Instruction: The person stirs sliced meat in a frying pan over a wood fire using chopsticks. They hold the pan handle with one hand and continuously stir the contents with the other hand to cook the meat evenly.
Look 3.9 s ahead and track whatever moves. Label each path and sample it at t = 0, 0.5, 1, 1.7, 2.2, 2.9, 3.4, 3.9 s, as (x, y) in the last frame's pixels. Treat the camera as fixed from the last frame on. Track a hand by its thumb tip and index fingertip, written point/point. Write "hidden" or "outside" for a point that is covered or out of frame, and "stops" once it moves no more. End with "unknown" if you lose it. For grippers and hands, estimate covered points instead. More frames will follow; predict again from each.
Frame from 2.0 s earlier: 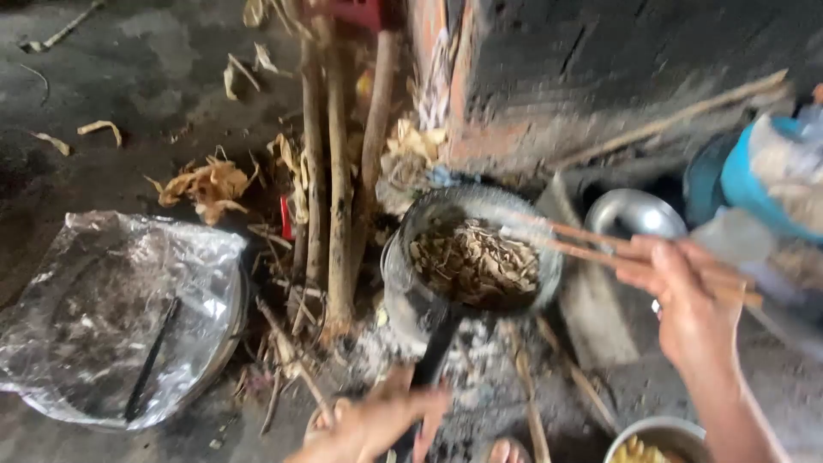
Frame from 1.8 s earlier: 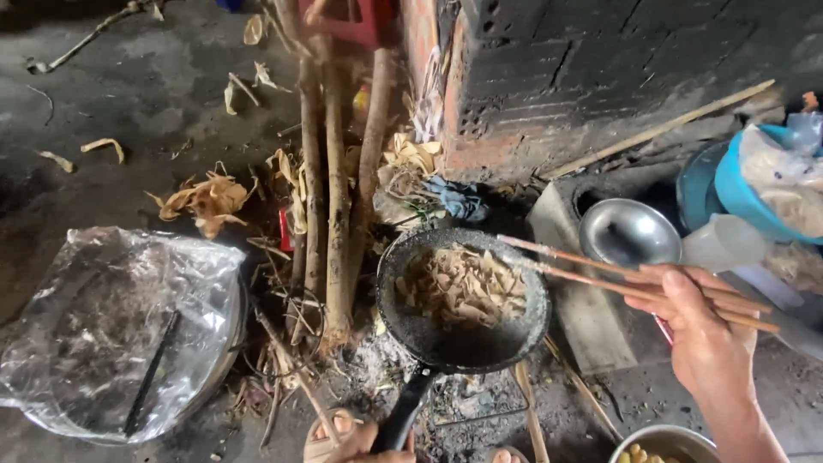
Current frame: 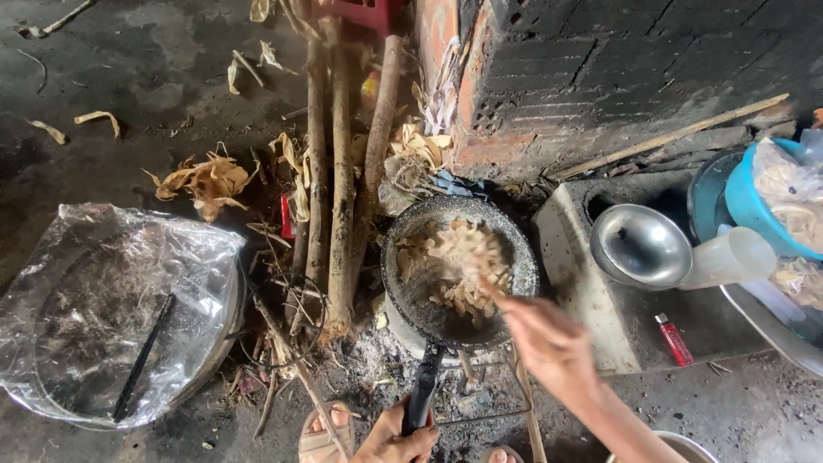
pair of long wooden chopsticks: (508, 309) (519, 306) (510, 319) (531, 338) (523, 321) (549, 320) (545, 328) (577, 292)
right hand: (509, 316)/(504, 302) (524, 313)/(516, 298) (500, 328)/(491, 311) (531, 347)/(521, 322) (529, 330)/(524, 315) (551, 330)/(538, 320) (549, 314)/(535, 310) (578, 284)/(570, 279)

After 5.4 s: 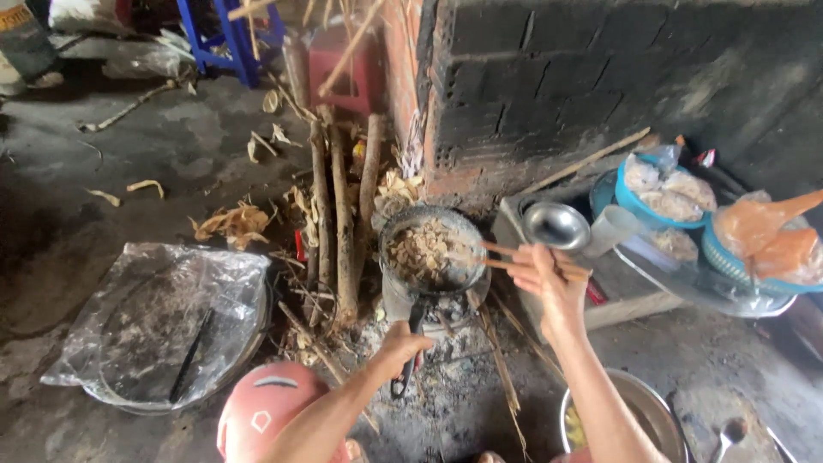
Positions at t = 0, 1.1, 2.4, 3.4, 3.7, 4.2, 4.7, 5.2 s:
pair of long wooden chopsticks: (517, 260) (502, 237) (490, 235) (448, 253) (475, 234) (461, 245) (447, 260) (445, 244)
left hand: (431, 347)/(421, 355) (444, 359)/(438, 360) (447, 367)/(439, 354) (445, 370)/(438, 357) (445, 368)/(439, 352) stops
right hand: (535, 245)/(520, 249) (514, 232)/(505, 230) (482, 236)/(474, 236) (448, 246)/(441, 248) (473, 231)/(469, 231) (455, 250)/(449, 245) (450, 256)/(442, 253) (447, 253)/(442, 246)

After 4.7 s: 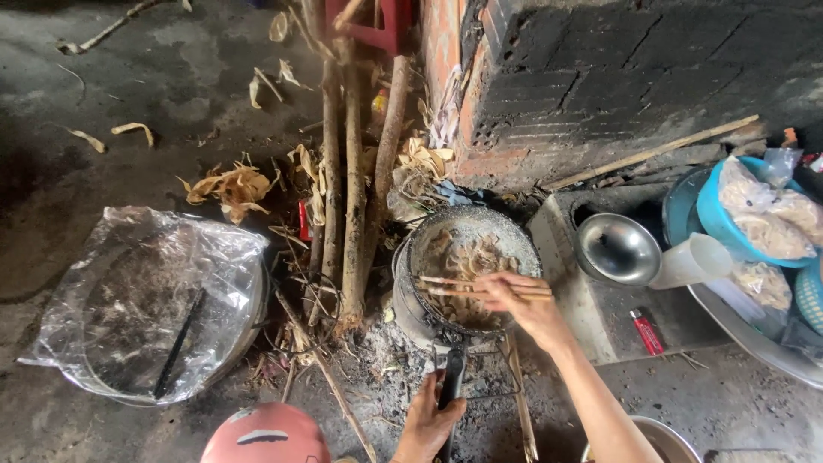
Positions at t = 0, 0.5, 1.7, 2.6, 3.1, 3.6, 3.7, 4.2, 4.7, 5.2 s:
pair of long wooden chopsticks: (486, 288) (485, 262) (518, 258) (532, 261) (524, 275) (558, 283) (527, 288) (571, 274) (546, 266) (499, 285)
right hand: (491, 286)/(481, 277) (486, 274)/(481, 264) (531, 242)/(527, 245) (532, 255)/(529, 253) (520, 274)/(517, 268) (548, 281)/(544, 277) (529, 291)/(524, 287) (563, 270)/(561, 266) (533, 266)/(530, 260) (499, 282)/(491, 273)

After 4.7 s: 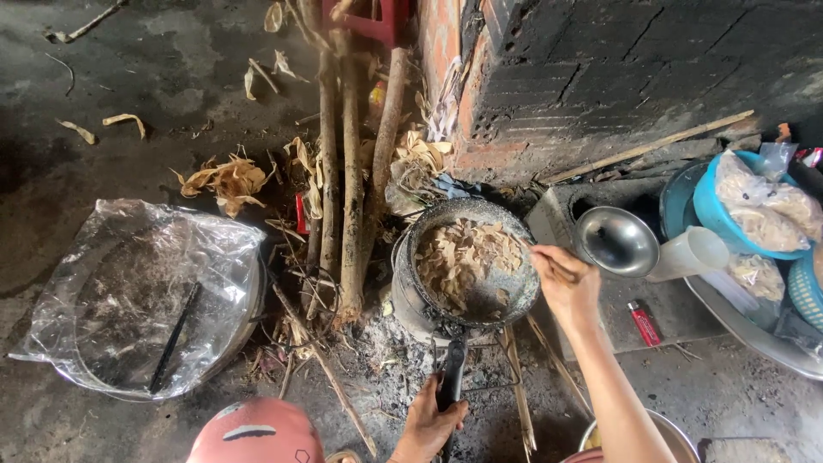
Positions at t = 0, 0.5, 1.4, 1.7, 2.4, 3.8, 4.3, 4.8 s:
pair of long wooden chopsticks: (547, 258) (499, 278) (487, 252) (484, 265) (495, 262) (541, 263) (550, 272) (523, 278)
left hand: (465, 405)/(456, 380) (463, 402)/(445, 368) (480, 379)/(466, 335) (476, 377)/(461, 328) (473, 378)/(460, 328) (469, 404)/(456, 359) (470, 410)/(460, 367) (469, 410)/(457, 371)
right hand: (533, 259)/(530, 253) (499, 275)/(492, 266) (483, 254)/(478, 250) (487, 256)/(478, 255) (483, 257)/(481, 253) (540, 264)/(537, 261) (538, 263)/(532, 261) (524, 279)/(517, 271)

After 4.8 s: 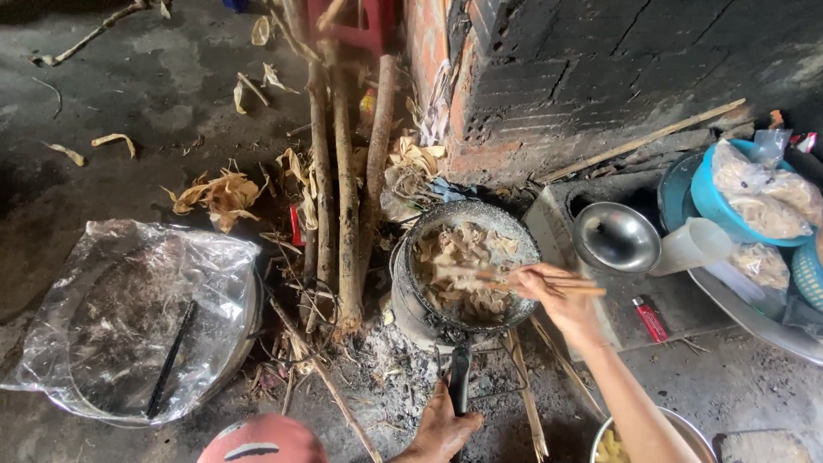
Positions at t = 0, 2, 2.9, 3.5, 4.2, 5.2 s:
speckled black frying pan: (472, 266) (470, 266) (477, 269) (488, 301) (473, 281) (472, 281)
pair of long wooden chopsticks: (521, 280) (514, 253) (569, 281) (625, 291) (641, 291) (567, 283)
left hand: (474, 419)/(460, 379) (476, 418)/(463, 380) (486, 410)/(475, 416) (491, 432)/(482, 437) (467, 440)/(445, 457) (480, 429)/(469, 447)
right hand: (522, 281)/(515, 273) (503, 254)/(498, 251) (568, 269)/(558, 261) (634, 274)/(613, 270) (641, 278)/(625, 268) (545, 273)/(537, 270)

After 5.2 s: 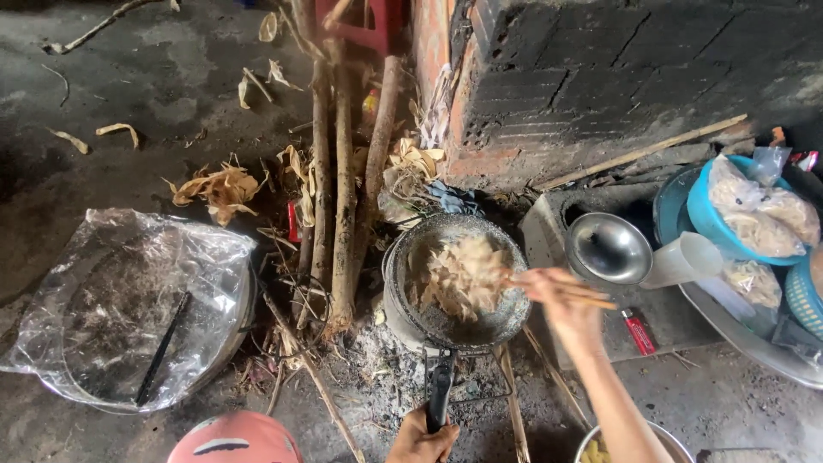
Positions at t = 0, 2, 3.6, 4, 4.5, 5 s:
pair of long wooden chopsticks: (553, 289) (540, 278) (555, 290) (580, 284) (561, 271) (559, 272)
left hand: (461, 430)/(449, 447) (463, 427)/(455, 438) (456, 442)/(451, 441) (463, 429)/(460, 427) stops
right hand: (532, 278)/(524, 276) (523, 274)/(522, 271) (536, 277)/(535, 283) (556, 268)/(551, 270) (548, 256)/(540, 261) (547, 259)/(533, 267)

